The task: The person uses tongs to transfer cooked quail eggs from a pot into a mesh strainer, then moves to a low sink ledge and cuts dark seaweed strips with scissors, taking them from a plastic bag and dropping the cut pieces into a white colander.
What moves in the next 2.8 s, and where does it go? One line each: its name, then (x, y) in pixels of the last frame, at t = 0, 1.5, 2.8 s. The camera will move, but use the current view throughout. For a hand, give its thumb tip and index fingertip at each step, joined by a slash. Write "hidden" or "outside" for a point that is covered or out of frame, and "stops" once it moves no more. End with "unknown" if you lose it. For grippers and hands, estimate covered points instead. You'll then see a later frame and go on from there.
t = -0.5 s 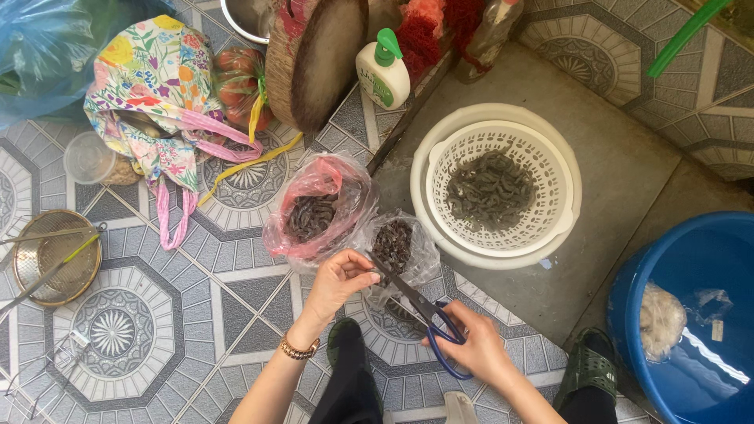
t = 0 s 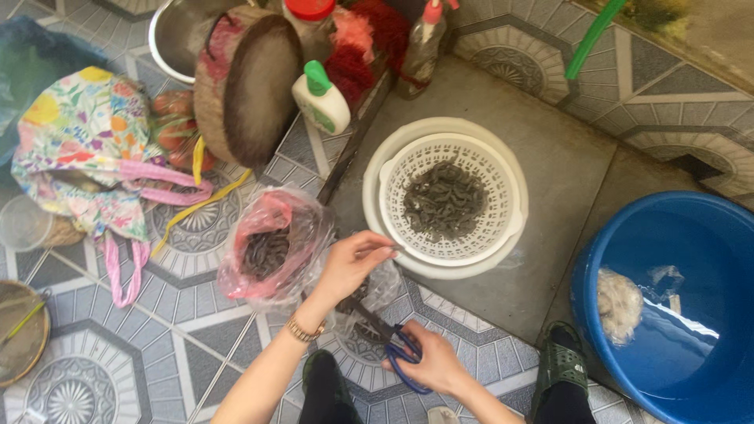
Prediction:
blue-handled scissors: (386, 332) (411, 328) (379, 320)
left hand: (386, 254)/(388, 248) (377, 238)/(375, 227) (329, 303)/(324, 294)
right hand: (385, 366)/(403, 342) (412, 365)/(424, 339) (384, 363)/(399, 322)

